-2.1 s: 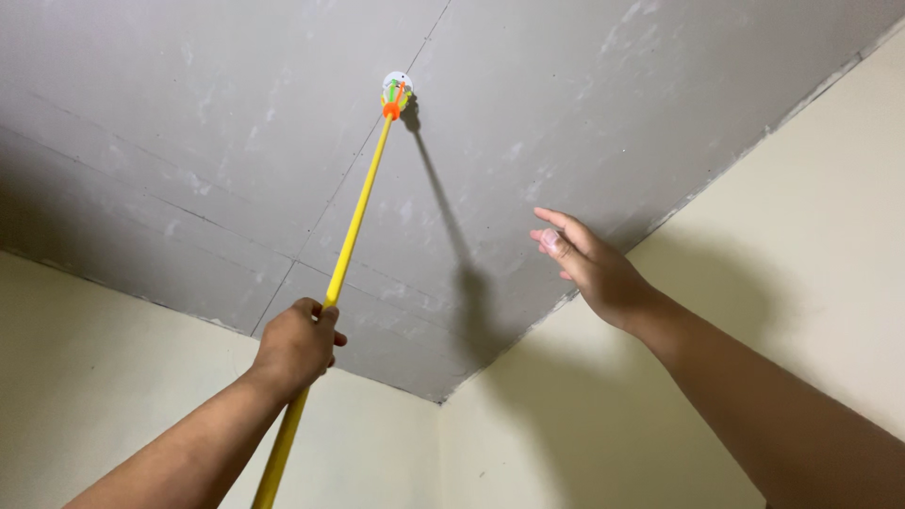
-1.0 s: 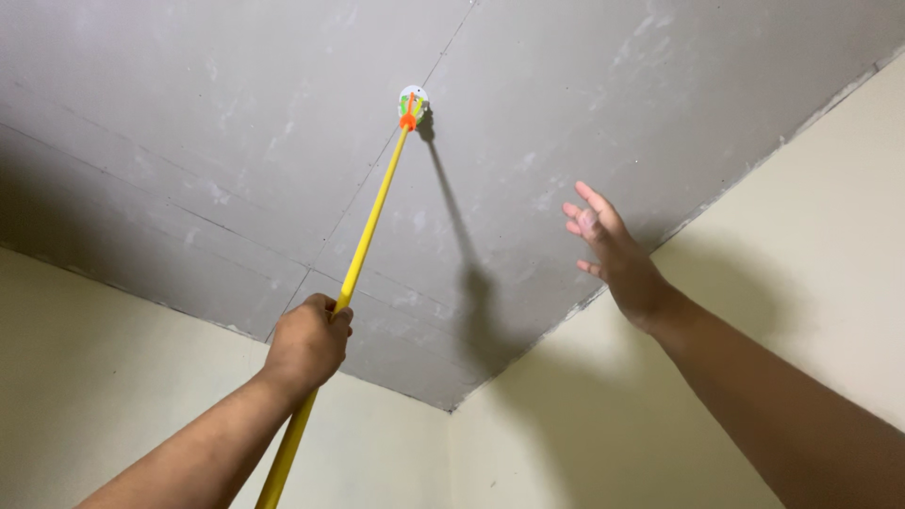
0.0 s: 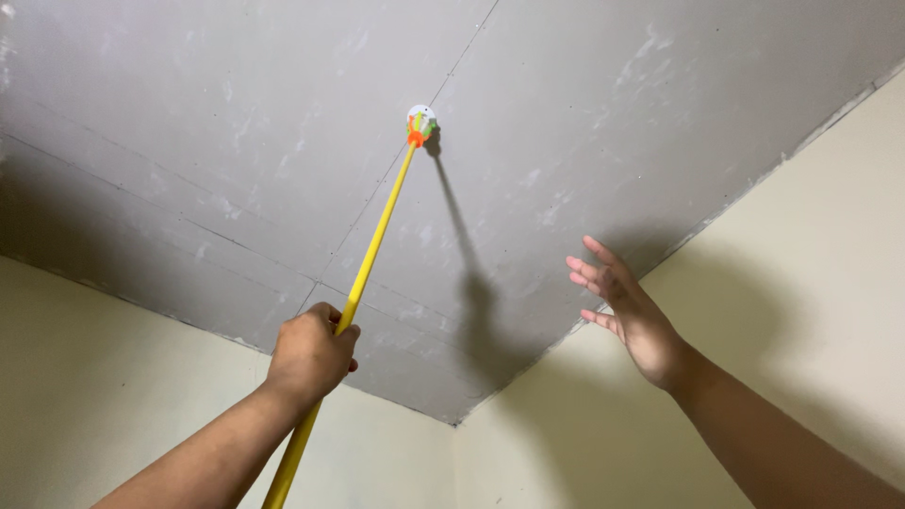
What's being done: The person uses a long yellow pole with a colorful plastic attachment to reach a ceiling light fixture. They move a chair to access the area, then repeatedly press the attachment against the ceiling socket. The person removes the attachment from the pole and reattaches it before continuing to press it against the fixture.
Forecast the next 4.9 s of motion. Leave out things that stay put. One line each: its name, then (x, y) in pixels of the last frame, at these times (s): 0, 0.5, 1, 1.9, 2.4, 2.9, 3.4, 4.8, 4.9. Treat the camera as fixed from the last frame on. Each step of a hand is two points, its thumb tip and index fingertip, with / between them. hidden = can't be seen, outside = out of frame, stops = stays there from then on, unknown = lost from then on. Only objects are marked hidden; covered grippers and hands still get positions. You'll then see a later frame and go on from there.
yellow pole with colorful claw: (353, 300) (351, 305) (351, 307) (358, 313) (358, 317) (367, 314) (368, 319) (359, 324) (358, 324)
white light bulb: (420, 126) (420, 126) (420, 130) (422, 136) (424, 140) (428, 140) (433, 142) stops
left hand: (354, 327)/(345, 328) (355, 333)/(333, 322) (349, 326)/(342, 327) (361, 332)/(347, 333) (357, 338)/(348, 330) (368, 339)/(357, 341) (370, 337)/(352, 342) (367, 342)/(341, 328) (363, 344)/(346, 334)
right hand: (611, 269)/(589, 242) (603, 265)/(585, 239) (614, 265)/(590, 240) (638, 257)/(606, 238) (624, 282)/(596, 257) (643, 264)/(610, 245) (639, 287)/(606, 261) (617, 294)/(583, 278) (615, 295)/(584, 279)

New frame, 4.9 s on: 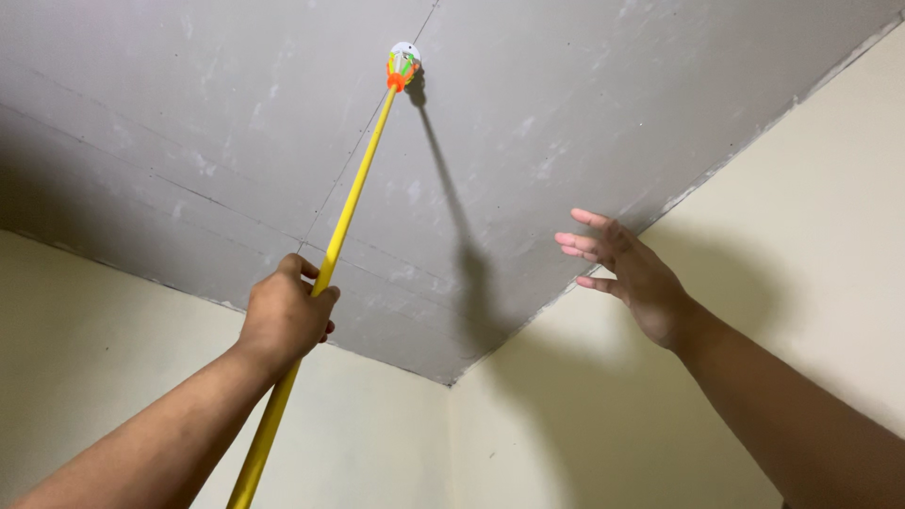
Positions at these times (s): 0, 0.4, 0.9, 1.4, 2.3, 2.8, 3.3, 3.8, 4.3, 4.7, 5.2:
yellow pole with colorful claw: (327, 269) (327, 263) (328, 256) (334, 264) (323, 266) (325, 276) (329, 277) (324, 276) (316, 272) (315, 278) (302, 273)
left hand: (332, 290)/(314, 280) (331, 282)/(317, 281) (329, 280)/(312, 278) (338, 288)/(313, 277) (327, 283)/(317, 285) (327, 297)/(309, 283) (328, 290)/(321, 292) (326, 291)/(316, 283) (313, 276)/(316, 289) (320, 289)/(307, 281) (304, 279)/(300, 287)
right hand: (609, 226)/(576, 215) (611, 227)/(574, 217) (627, 198)/(581, 203) (617, 217)/(570, 227) (608, 219)/(570, 220) (614, 236)/(577, 238) (613, 259)/(579, 258) (630, 241)/(591, 242) (616, 231)/(575, 236) (620, 235)/(577, 240) (628, 221)/(581, 228)

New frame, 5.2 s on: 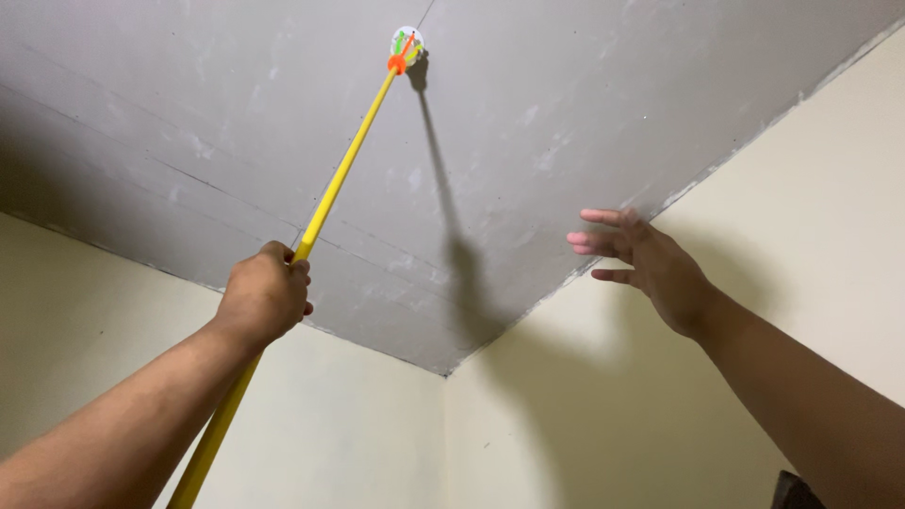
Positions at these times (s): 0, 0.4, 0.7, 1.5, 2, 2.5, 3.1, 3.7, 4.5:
yellow pole with colorful claw: (301, 256) (312, 258) (311, 258) (307, 248) (311, 241) (306, 233) (324, 241) (332, 260) (354, 299)
white light bulb: (404, 48) (402, 48) (401, 47) (401, 38) (404, 34) (403, 24) (424, 27) (422, 70) (447, 210)
left hand: (303, 262)/(298, 271) (317, 277)/(300, 265) (308, 276)/(293, 274) (308, 273)/(299, 279) (307, 258)/(290, 260) (301, 248)/(297, 260) (322, 281)/(301, 294) (328, 300)/(312, 309) (336, 332)/(322, 322)
right hand: (632, 209)/(584, 217) (632, 198)/(583, 206) (646, 193)/(594, 202) (656, 170)/(599, 190) (665, 149)/(601, 175) (657, 146)/(588, 176) (616, 179)/(555, 205) (583, 173)/(536, 192) (546, 231)/(542, 208)

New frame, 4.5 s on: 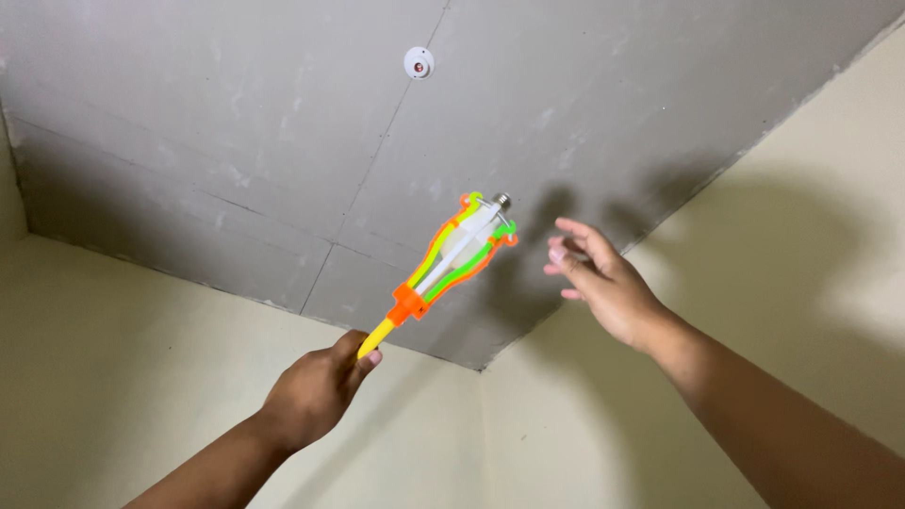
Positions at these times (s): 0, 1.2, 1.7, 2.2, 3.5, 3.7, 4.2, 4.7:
yellow pole with colorful claw: (392, 322) (388, 376) (404, 386) (412, 386) (435, 357) (430, 364) (367, 343) (368, 322)
white light bulb: (470, 235) (515, 306) (527, 309) (522, 312) (285, 222) (225, 223) (170, 224) (264, 136)
left hand: (378, 355)/(365, 344) (371, 396)/(368, 387) (388, 406)/(374, 415) (395, 410)/(388, 413) (454, 364)/(466, 377) (380, 315)/(394, 325) (454, 388)/(408, 367) (384, 325)/(365, 313)
right hand: (562, 252)/(559, 226) (554, 254)/(579, 291) (558, 250)/(538, 256) (545, 264)/(537, 241) (497, 425)/(516, 443) (541, 439)/(559, 470) (503, 434)/(520, 463) (463, 492)/outside

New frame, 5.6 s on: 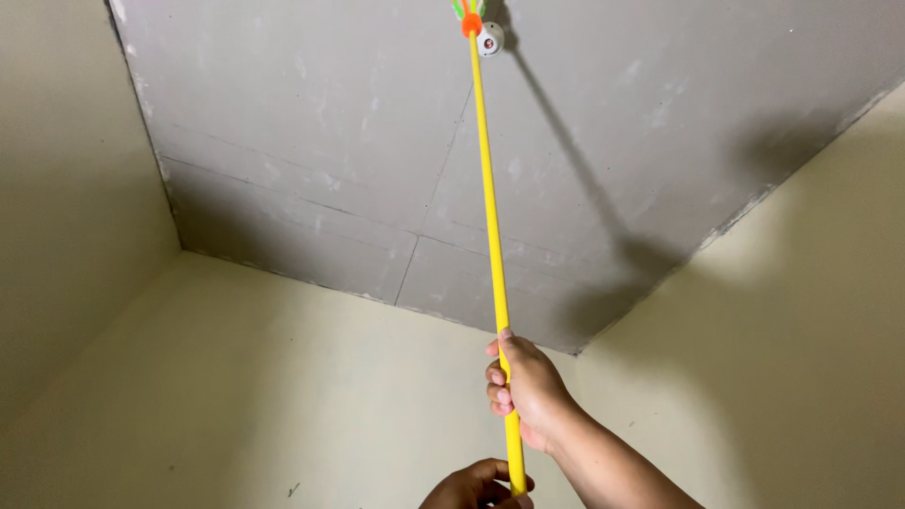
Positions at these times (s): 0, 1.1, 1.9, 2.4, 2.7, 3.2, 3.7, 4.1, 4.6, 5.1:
yellow pole with colorful claw: (496, 254) (487, 263) (485, 265) (484, 263) (481, 265) (470, 266) (464, 265) stops
white light bulb: (468, 6) (488, 36) (484, 43) (483, 39) (482, 39) (482, 38) (483, 34) (484, 35) (486, 32) (492, 32)
left hand: (526, 503)/(523, 487) (491, 496)/(494, 483) (490, 443)/(492, 454) (488, 409)/(492, 423) (482, 411)/(486, 428) (472, 400)/(477, 408) (458, 394)/(471, 401) (464, 400)/(471, 413) (434, 340)/(465, 359) (442, 333)/(467, 358)
right hand: (508, 335)/(492, 356) (492, 334)/(474, 353) (488, 305)/(469, 323) (478, 284)/(478, 302) (476, 293)/(476, 307) (467, 289)/(460, 303) (467, 281)/(447, 288) (465, 287)/(450, 296) (457, 281)/(438, 299) (522, 294)/(538, 317)

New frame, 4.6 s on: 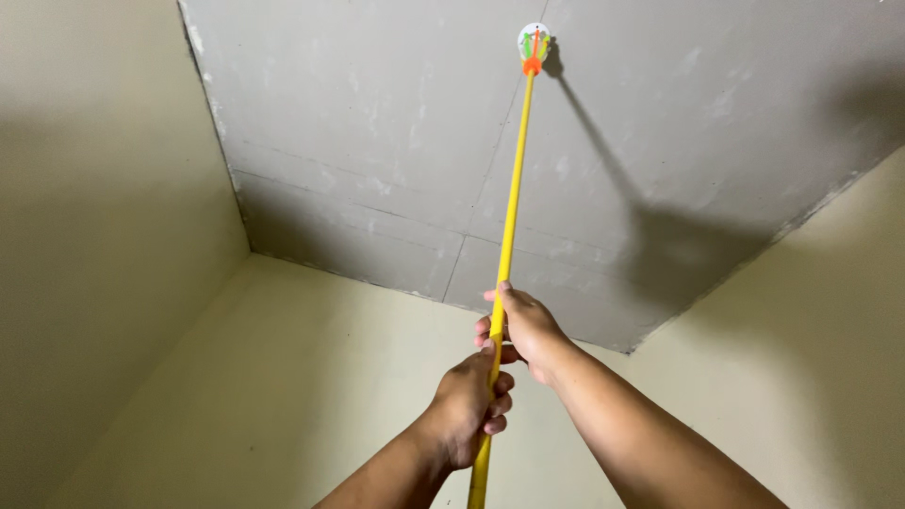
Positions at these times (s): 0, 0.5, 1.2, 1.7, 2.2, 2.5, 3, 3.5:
yellow pole with colorful claw: (503, 271) (509, 269) (518, 267) (531, 260) (532, 267) (534, 267) (537, 266) (525, 267)
white light bulb: (534, 47) (540, 46) (549, 42) (558, 39) stops
left hand: (487, 344)/(517, 363) (494, 337)/(519, 362) (502, 326)/(527, 348) (516, 325)/(544, 339) (526, 338)/(539, 355) (532, 335)/(542, 352) (533, 329)/(550, 337) (517, 321)/(535, 320)
right hand: (507, 287)/(489, 304) (573, 300)/(589, 322) (645, 323)/(661, 335) (665, 316)/(680, 325) (688, 321)/(701, 329) (695, 328)/(708, 334) (702, 327)/(716, 332) (702, 326)/(714, 333)

